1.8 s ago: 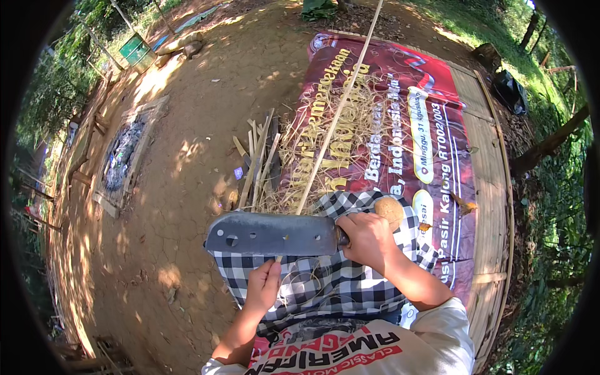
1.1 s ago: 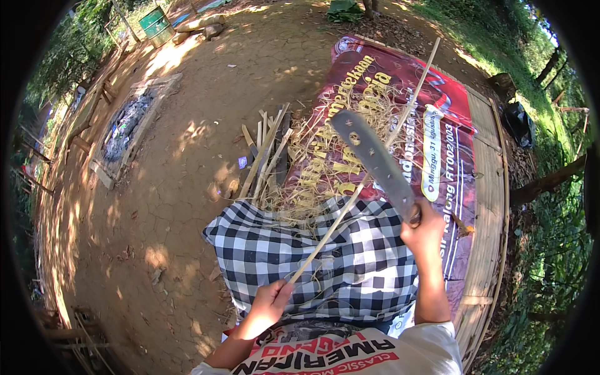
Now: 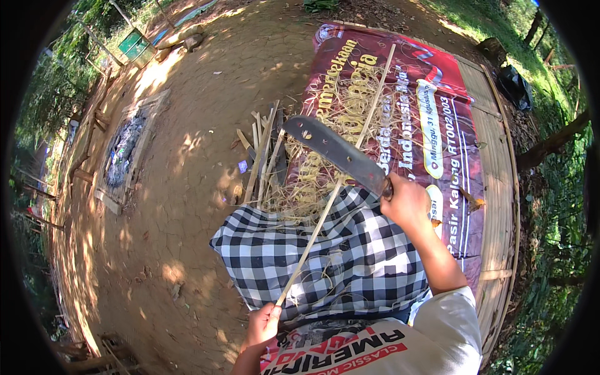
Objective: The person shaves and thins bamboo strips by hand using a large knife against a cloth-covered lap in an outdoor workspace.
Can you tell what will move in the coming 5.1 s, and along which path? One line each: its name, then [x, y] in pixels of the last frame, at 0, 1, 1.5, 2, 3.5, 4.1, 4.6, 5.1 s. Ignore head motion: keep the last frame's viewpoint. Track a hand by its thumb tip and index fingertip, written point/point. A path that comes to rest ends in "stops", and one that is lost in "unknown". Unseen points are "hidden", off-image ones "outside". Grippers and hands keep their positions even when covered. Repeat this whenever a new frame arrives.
large knife with perforated blade and wooden handle: [349, 161] [290, 240] [302, 189] [287, 207] [307, 216] [335, 172] [328, 195] [330, 197]
long thin bamboo strip: [339, 183] [292, 200] [296, 206] [291, 204] [329, 202] [331, 191] [322, 202] [322, 206]
left hand: [278, 308]/[275, 322] [260, 331]/[264, 342] [264, 332]/[266, 340] [261, 332]/[265, 342] [260, 319]/[259, 319] stops
right hand: [386, 193]/[390, 186] [333, 239]/[327, 227] [340, 194]/[342, 184] [327, 217]/[328, 207] [342, 244]/[343, 235] [350, 219]/[351, 214] [350, 236]/[350, 229] [352, 235]/[352, 229]

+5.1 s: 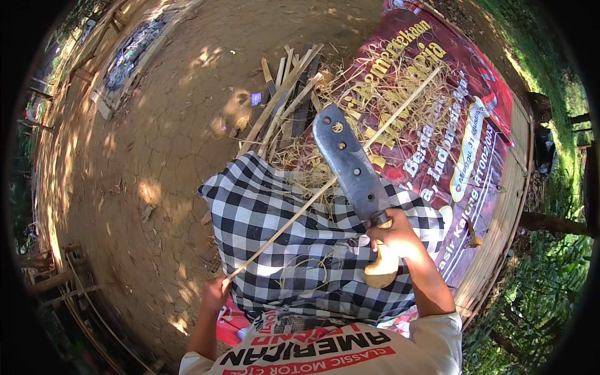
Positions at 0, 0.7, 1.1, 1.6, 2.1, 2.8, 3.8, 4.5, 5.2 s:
large knife with perforated blade and wooden handle: [360, 183] [357, 185] [357, 182] [352, 189] [360, 193] [345, 198] [334, 206] [328, 212] [328, 195]
long thin bamboo strip: [337, 178] [331, 174] [332, 171] [328, 175] [337, 176] [330, 171] [331, 161] [329, 162] [337, 161]
right hand: [368, 234]/[369, 227] [364, 236]/[367, 230] [360, 233]/[362, 227] [358, 237]/[360, 229] [370, 250]/[368, 240] [359, 252]/[358, 245] [356, 263]/[355, 252] [352, 268]/[349, 259] [345, 247]/[345, 243]

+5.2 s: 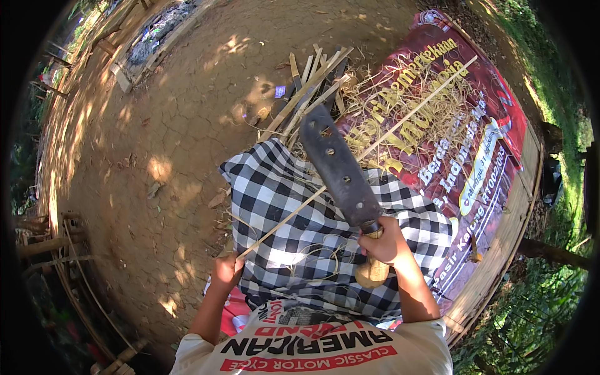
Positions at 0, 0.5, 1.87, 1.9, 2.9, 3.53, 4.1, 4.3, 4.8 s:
large knife with perforated blade and wooden handle: [349, 187] [345, 184] [361, 173] [370, 167] [363, 181] [336, 192] [345, 181] [327, 199] [319, 197]
left hand: [243, 258]/[238, 261] [245, 255]/[239, 258] [243, 252]/[237, 255] [243, 252]/[237, 255] [240, 250]/[234, 255] [244, 249]/[236, 256] [249, 240]/[232, 250] stops
right hand: [359, 240]/[359, 236] [358, 235]/[360, 230] [366, 227]/[368, 224] [366, 225]/[369, 223] [361, 233]/[364, 228] [343, 245]/[344, 241] [343, 234]/[347, 230] [340, 249]/[343, 243] [337, 247]/[338, 241]

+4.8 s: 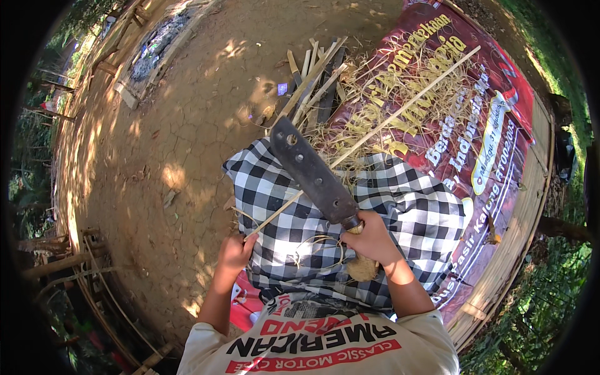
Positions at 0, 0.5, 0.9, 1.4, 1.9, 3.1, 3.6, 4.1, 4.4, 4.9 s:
large knife with perforated blade and wooden handle: [322, 187] [338, 180] [364, 188] [339, 209] [356, 204] [438, 186] [429, 157] [454, 164] [436, 149] [315, 186]
long thin bamboo strip: [356, 147] [344, 143] [377, 164] [395, 165] [401, 163] [411, 201] [408, 171] [370, 122] [364, 126] [356, 129]
left hand: [257, 236]/[245, 247] [267, 233]/[257, 245] [302, 227]/[285, 234] [316, 230]/[298, 234] [328, 234]/[313, 240] [303, 229]/[301, 225] [343, 252]/[337, 263] [283, 232]/[277, 242] [270, 243]/[268, 254] [270, 238]/[271, 241]
right hand: [344, 236]/[345, 231] [344, 236]/[345, 230] [366, 244]/[366, 238] [358, 259]/[358, 250] [357, 262]/[359, 254] [389, 223]/[398, 216] [380, 207]/[388, 198] [406, 206]/[412, 199] [400, 205]/[404, 202] [356, 220]/[362, 201]

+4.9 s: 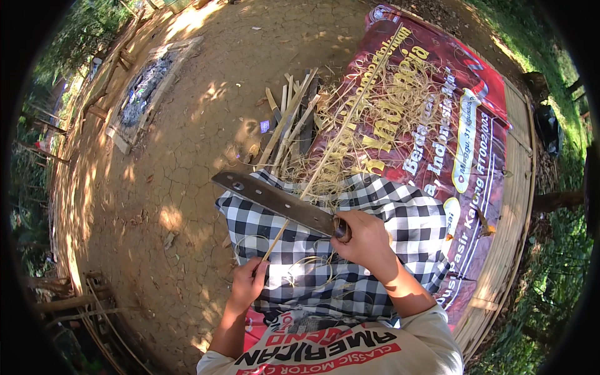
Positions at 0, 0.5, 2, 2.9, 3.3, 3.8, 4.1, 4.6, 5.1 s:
large knife with perforated blade and wooden handle: [295, 210] [270, 231] [317, 160] [285, 202] [312, 164] [282, 212] [373, 117] [371, 126] [298, 157]
long thin bamboo strip: [328, 155] [298, 157] [293, 166] [289, 161] [297, 170] [293, 160] [300, 147] [306, 144] [309, 146]
left hand: [264, 264]/[266, 267] [257, 263]/[256, 271] [253, 262]/[252, 272] [249, 276]/[250, 285] [248, 278]/[251, 287] [247, 279]/[251, 291] [248, 276]/[251, 288] stops
right hand: [338, 236]/[340, 217] [307, 240]/[304, 222] [346, 175]/[349, 168] [324, 209]/[323, 200] [346, 177]/[348, 169] [321, 210]/[318, 200] [377, 151]/[381, 149] [367, 156]/[370, 159] [336, 179]/[341, 171]

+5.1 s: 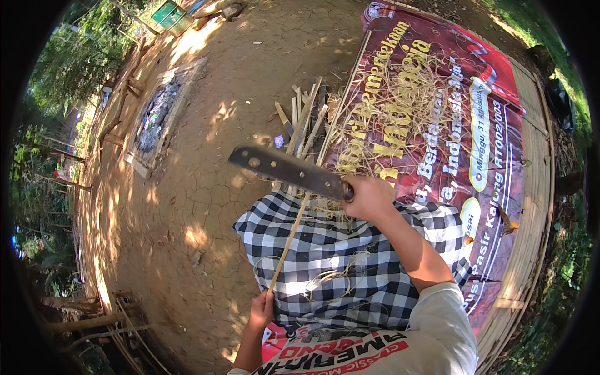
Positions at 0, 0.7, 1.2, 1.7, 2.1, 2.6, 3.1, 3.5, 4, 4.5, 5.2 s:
large knife with perforated blade and wooden handle: [307, 177] [303, 200] [392, 133] [389, 134] [399, 142] [405, 136] [424, 139] [415, 140] [330, 157] [292, 221] [291, 233]
long thin bamboo strip: [321, 161] [313, 178] [329, 154] [344, 177] [337, 200] [342, 193] [348, 196] [347, 204] [302, 206] [300, 211] [299, 214]
left hand: [270, 293]/[272, 301] [271, 294]/[274, 302] [272, 292]/[273, 301] [271, 300]/[273, 310] [261, 307]/[259, 310] [308, 262]/[297, 255] [229, 253]/[216, 241] [307, 273]/[304, 288] [277, 275]/[279, 289] [282, 275]/[284, 287] [282, 275]/[283, 287]
right hand: [347, 195]/[351, 187] [341, 209]/[341, 201] [387, 160]/[392, 163] [367, 156]/[367, 160] [364, 160]/[371, 158] [365, 160]/[373, 158] [386, 148]/[392, 146] [378, 154]/[385, 152] [352, 188]/[358, 183] [329, 229]/[327, 220] [331, 229]/[329, 221]

